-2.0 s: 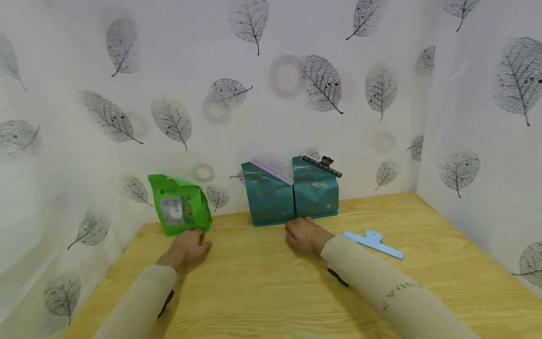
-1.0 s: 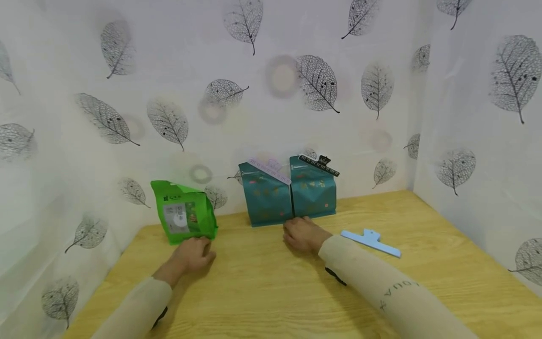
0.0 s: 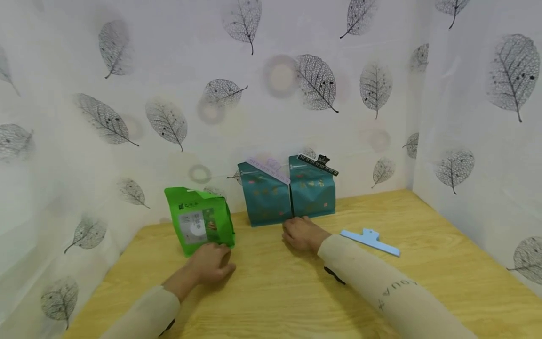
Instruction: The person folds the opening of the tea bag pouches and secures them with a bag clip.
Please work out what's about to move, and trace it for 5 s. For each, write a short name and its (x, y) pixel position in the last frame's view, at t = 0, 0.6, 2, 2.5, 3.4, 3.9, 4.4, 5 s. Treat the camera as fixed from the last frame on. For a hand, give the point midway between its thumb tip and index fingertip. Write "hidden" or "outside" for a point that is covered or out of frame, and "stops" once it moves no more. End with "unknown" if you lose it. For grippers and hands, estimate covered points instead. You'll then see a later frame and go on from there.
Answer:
green tea pouch: (200, 221) (208, 223) (229, 227) (237, 228) (242, 226) (242, 228) (242, 228) (249, 229)
left hand: (231, 261) (239, 263) (260, 273) (270, 275) (269, 272) (219, 224) (231, 224) (238, 228)
right hand: (284, 234) (283, 234) (283, 234) (277, 233) (267, 231) (266, 230) (267, 231) (273, 229)

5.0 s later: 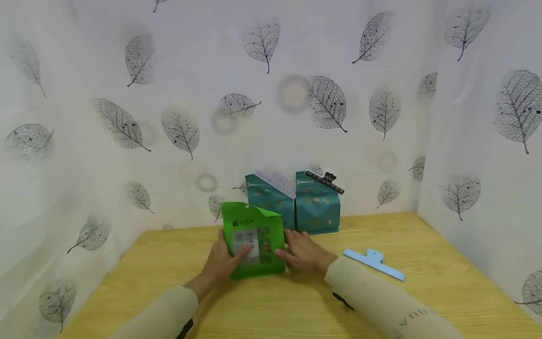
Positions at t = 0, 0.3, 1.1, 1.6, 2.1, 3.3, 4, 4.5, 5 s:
green tea pouch: (254, 240) (259, 241) (278, 246) (284, 255) (285, 256) (286, 261) (286, 262) stops
left hand: (243, 238) (248, 239) (269, 248) (267, 231) (285, 220) (290, 232) (284, 228) (289, 235) (292, 235)
right hand: (277, 241) (282, 245) (299, 250) (317, 224) (302, 226) (299, 240) (312, 246) (315, 247) (333, 237)

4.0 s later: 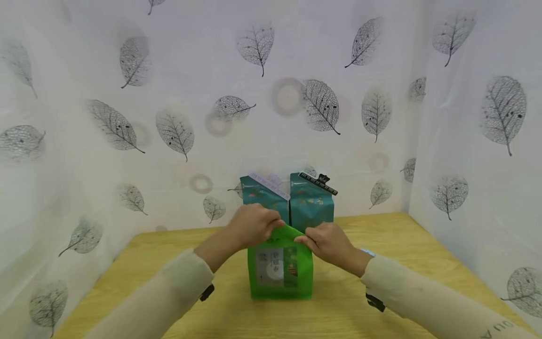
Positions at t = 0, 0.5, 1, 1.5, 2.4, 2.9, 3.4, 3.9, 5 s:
light blue bag clip: (369, 253) (369, 253) (369, 253) (367, 260) (364, 260) (338, 237) (327, 223) (329, 224) (311, 234)
left hand: (279, 228) (283, 235) (287, 236) (287, 237) (291, 240) (288, 239) (288, 242) (284, 237) (284, 241)
right hand: (306, 246) (309, 247) (327, 237) (359, 255) (355, 256) (336, 237) (331, 230) (333, 229) (315, 236)

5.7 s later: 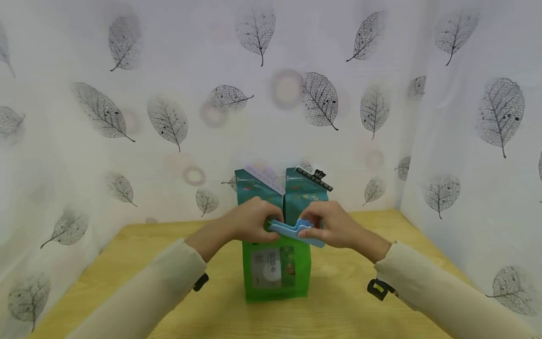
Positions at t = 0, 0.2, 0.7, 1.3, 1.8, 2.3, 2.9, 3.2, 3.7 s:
green tea pouch: (276, 263) (277, 259) (283, 263) (284, 262) (283, 262) (282, 259) (288, 239) (290, 230) (288, 219)
light blue bag clip: (298, 232) (300, 230) (291, 226) (291, 226) (291, 226) (290, 224) (297, 208) (298, 201) (295, 190)
left hand: (279, 233) (272, 234) (281, 231) (277, 228) (275, 251) (274, 263) (278, 248) (276, 244) (269, 245)
right hand: (298, 229) (299, 229) (292, 227) (302, 244) (299, 248) (294, 265) (301, 249) (304, 237) (304, 227)

